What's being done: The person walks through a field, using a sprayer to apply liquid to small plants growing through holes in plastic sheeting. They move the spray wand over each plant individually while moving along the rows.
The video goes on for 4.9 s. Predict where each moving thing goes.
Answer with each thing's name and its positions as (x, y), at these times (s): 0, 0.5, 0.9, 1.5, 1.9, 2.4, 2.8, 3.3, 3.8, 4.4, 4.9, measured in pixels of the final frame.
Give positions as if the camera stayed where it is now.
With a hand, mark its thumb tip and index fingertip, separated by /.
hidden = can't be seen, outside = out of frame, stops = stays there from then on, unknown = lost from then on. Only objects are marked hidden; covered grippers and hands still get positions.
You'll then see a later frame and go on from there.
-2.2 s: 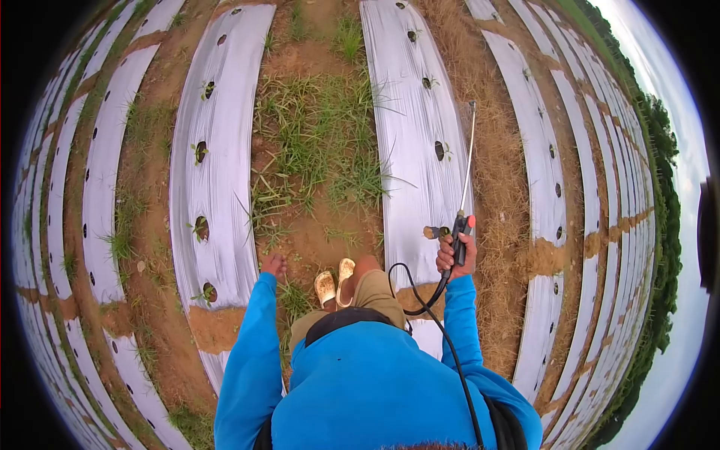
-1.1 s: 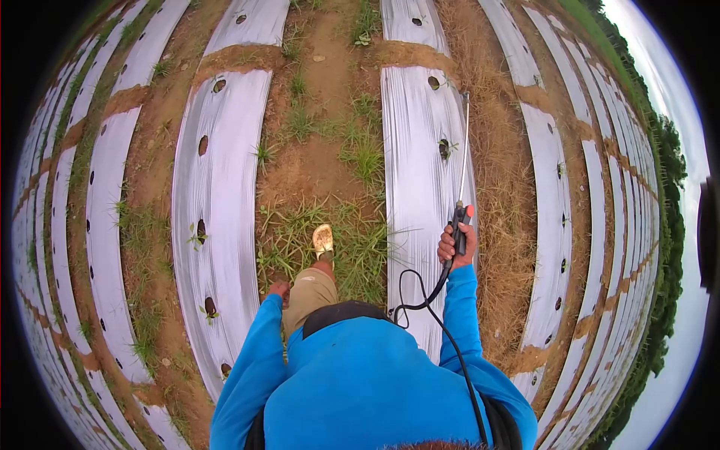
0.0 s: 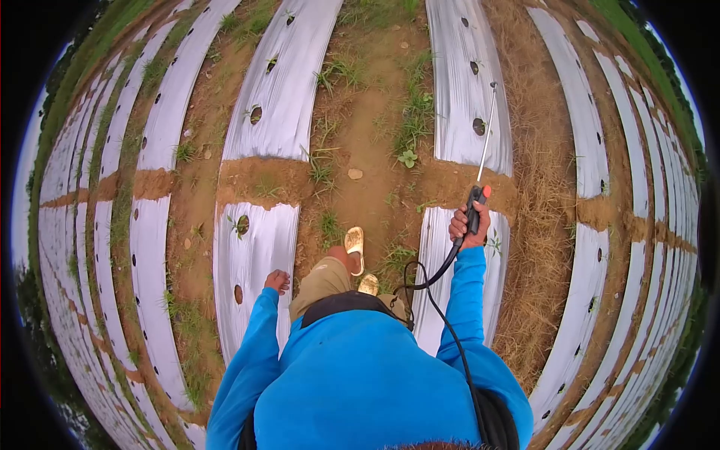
metal spray wand with black handle: (477, 186) (482, 70) (470, 13) outside outside outside outside outside outside outside outside
left hand: (286, 272)/(288, 277) (336, 144)/(336, 149) (344, 61)/(346, 65) (348, 23)/(349, 26) outside outside outside outside outside outside outside
right hand: (477, 202)/(466, 209) (486, 84)/(478, 89) (473, 22)/(467, 23) outside outside outside outside outside outside outside outside

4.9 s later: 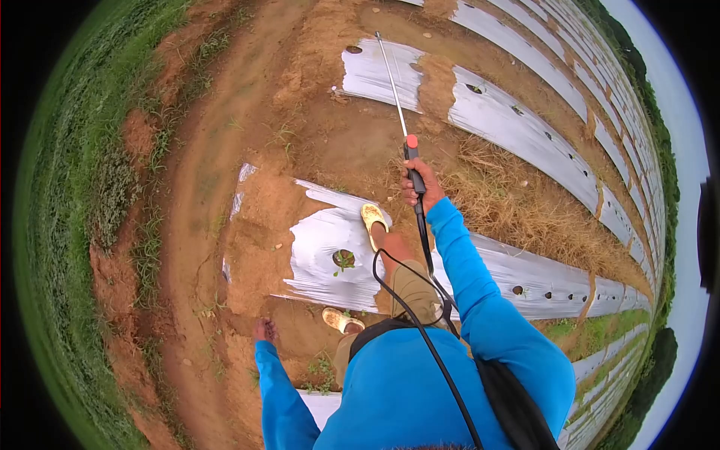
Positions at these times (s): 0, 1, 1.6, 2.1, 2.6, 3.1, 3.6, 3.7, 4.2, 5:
metal spray wand with black handle: (406, 138) (490, 61) (505, 52) (514, 53) (544, 72) (576, 69) (587, 88) (589, 92) (606, 100) (616, 126)
left hand: (261, 317)/(268, 320) (314, 104)/(315, 110) (346, 23)/(345, 26) (386, 25)/(382, 30) (448, 25)/(446, 27) (488, 16)/(486, 18) (549, 22)/(546, 22) (547, 29)/(544, 29) (522, 42)/(519, 43) (578, 77)/(576, 77)
right hand: (409, 162)/(408, 174) (489, 69)/(484, 73) (502, 55)/(494, 55) (509, 53)/(504, 52) (539, 70)/(535, 69) (574, 68)/(570, 65) (586, 88)/(583, 84) (589, 93)/(586, 89) (604, 99)/(601, 96) (614, 123)/(612, 120)

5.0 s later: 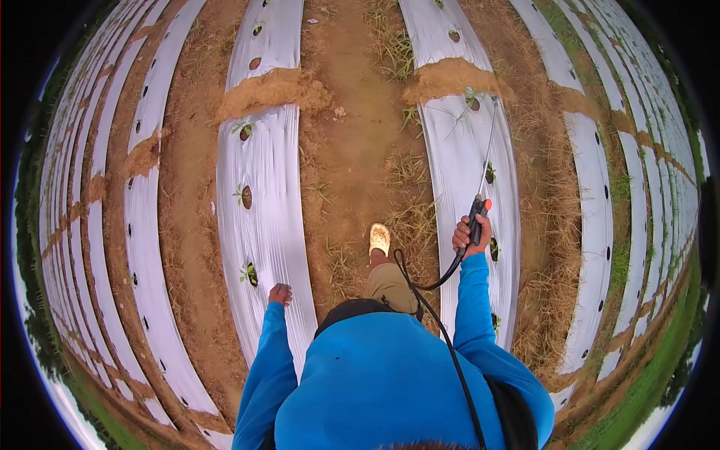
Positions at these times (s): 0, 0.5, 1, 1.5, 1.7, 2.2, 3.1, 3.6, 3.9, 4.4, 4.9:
metal spray wand with black handle: (478, 196) (457, 49) outside outside outside outside outside outside outside stops
left hand: (285, 286)/(288, 289) (267, 183)/(272, 189) (285, 79)/(287, 83) (295, 26)/(297, 28) outside/(303, 0) outside outside outside outside outside outside
right hand: (482, 220)/(470, 226) (463, 65)/(454, 70) outside outside outside outside outside outside outside stops

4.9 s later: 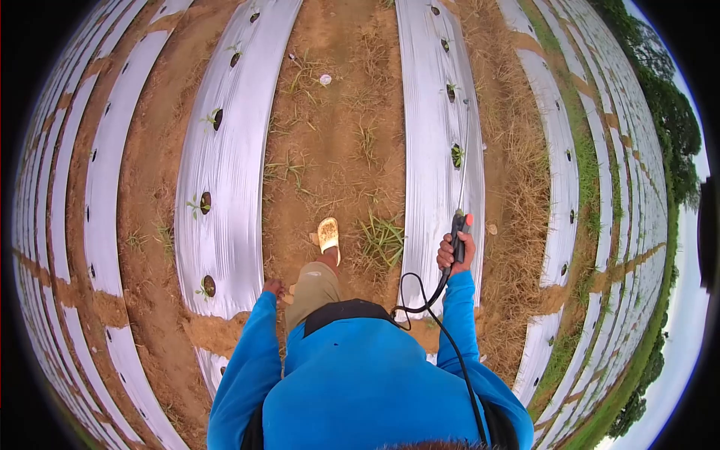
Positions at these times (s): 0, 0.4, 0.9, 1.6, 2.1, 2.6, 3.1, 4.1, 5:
metal spray wand with black handle: (459, 210) (454, 94) (431, 5) outside outside outside outside outside outside
left hand: (281, 280)/(283, 284) (283, 150)/(285, 155) (268, 113)/(268, 118) (321, 11)/(321, 14) outside outside outside outside outside
right hand: (464, 230)/(453, 238) (460, 109)/(450, 115) (432, 11)/(425, 14) outside outside outside outside outside outside

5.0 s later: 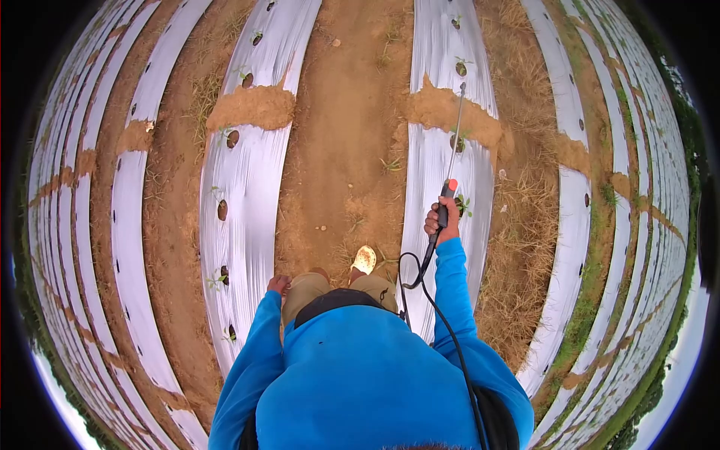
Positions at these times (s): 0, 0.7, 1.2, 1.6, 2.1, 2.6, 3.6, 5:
metal spray wand with black handle: (447, 181) (422, 31) outside outside outside outside outside hidden
left hand: (286, 275)/(289, 280) (285, 107)/(287, 114) (303, 29)/(305, 31) outside outside outside outside outside
right hand: (443, 198)/(439, 209) (424, 39)/(417, 46) outside outside outside outside outside unknown

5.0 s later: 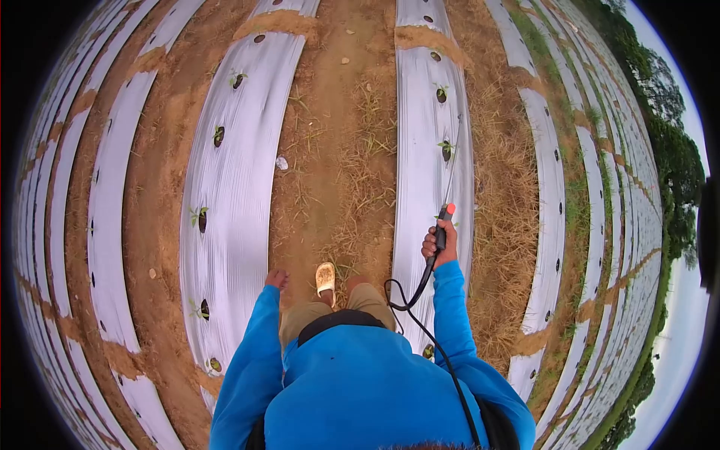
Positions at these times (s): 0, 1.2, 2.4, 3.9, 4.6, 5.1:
metal spray wand with black handle: (444, 207) (422, 10) outside outside outside outside
left hand: (284, 271)/(286, 277) (303, 81)/(304, 84) outside outside outside outside
right hand: (443, 222)/(435, 233) (423, 14)/(419, 17) outside outside outside outside

